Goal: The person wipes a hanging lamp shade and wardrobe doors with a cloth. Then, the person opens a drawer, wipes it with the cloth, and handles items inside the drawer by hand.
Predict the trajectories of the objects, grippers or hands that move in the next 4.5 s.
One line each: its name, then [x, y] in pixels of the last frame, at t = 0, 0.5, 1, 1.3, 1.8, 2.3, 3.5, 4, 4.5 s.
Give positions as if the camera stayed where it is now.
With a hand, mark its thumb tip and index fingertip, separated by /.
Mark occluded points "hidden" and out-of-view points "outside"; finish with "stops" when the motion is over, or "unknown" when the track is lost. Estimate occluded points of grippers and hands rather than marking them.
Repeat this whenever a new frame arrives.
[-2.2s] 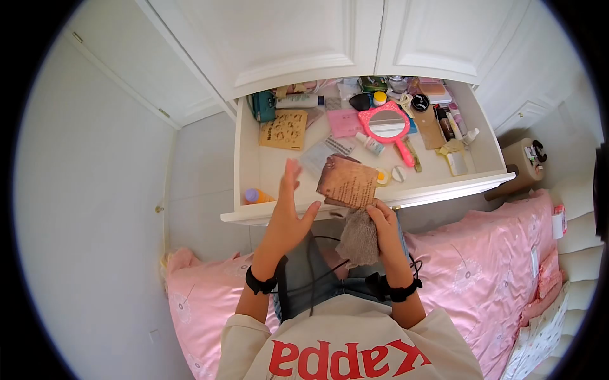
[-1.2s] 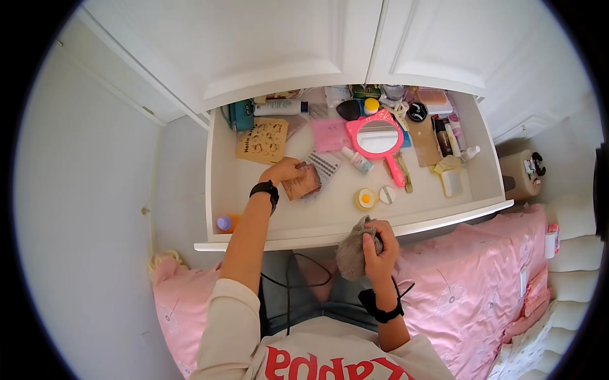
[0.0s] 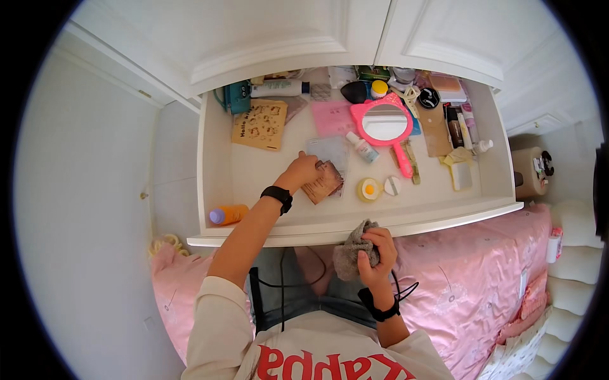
gray cleaning cloth: [354, 251] [355, 248] [356, 247] [357, 248] [354, 247] [353, 249] [354, 248] [354, 245] [343, 241]
brown printed card packet: [324, 182] [303, 168] [301, 193] [301, 193] [301, 193] [297, 191] [278, 210] [309, 202] [329, 106]
translucent square plastic case: [328, 151] [330, 145] [334, 143] [340, 146] [334, 161] stops
left hand: [321, 174]/[313, 166] [319, 153]/[310, 134] [326, 155]/[321, 126] [335, 158]/[330, 127] [313, 193]/[311, 153] [303, 184]/[309, 164] [290, 208]/[295, 190] [303, 198]/[315, 183] [322, 104]/[319, 103]
right hand: [357, 252]/[363, 238] [354, 255]/[362, 239] [352, 256]/[361, 241] [352, 258]/[361, 241] [350, 256]/[358, 241] [349, 258]/[357, 242] [349, 259]/[357, 243] [351, 244]/[357, 225] [345, 239]/[354, 239]

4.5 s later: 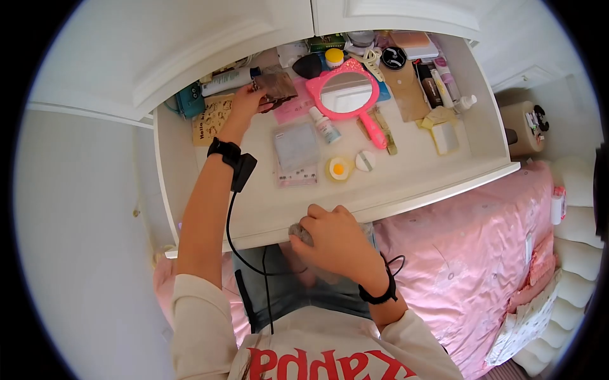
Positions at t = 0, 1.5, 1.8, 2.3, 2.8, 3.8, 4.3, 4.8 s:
gray cleaning cloth: [303, 236] [259, 250] [240, 244] [308, 223] [249, 231] [207, 200] stops
brown printed card packet: [276, 88] [262, 73] stops
Hello Kitty paper bag: [211, 121] [211, 121] [211, 121] [211, 121] [211, 121] [211, 121] [211, 121] [228, 149]
left hand: [267, 88]/[265, 88] [236, 261]/[233, 232] [233, 281]/[206, 255] [308, 238]/[288, 212] [228, 240]/[220, 222] [223, 236]/[215, 229] [223, 237]/[217, 231] [186, 224]/[184, 206]
right hand: [297, 237]/[311, 234] [233, 247]/[244, 239] [208, 226]/[225, 225] [283, 253]/[286, 212] [234, 224]/[220, 204] [204, 162]/[202, 148] [222, 126]/[227, 123] [226, 136]/[225, 127]

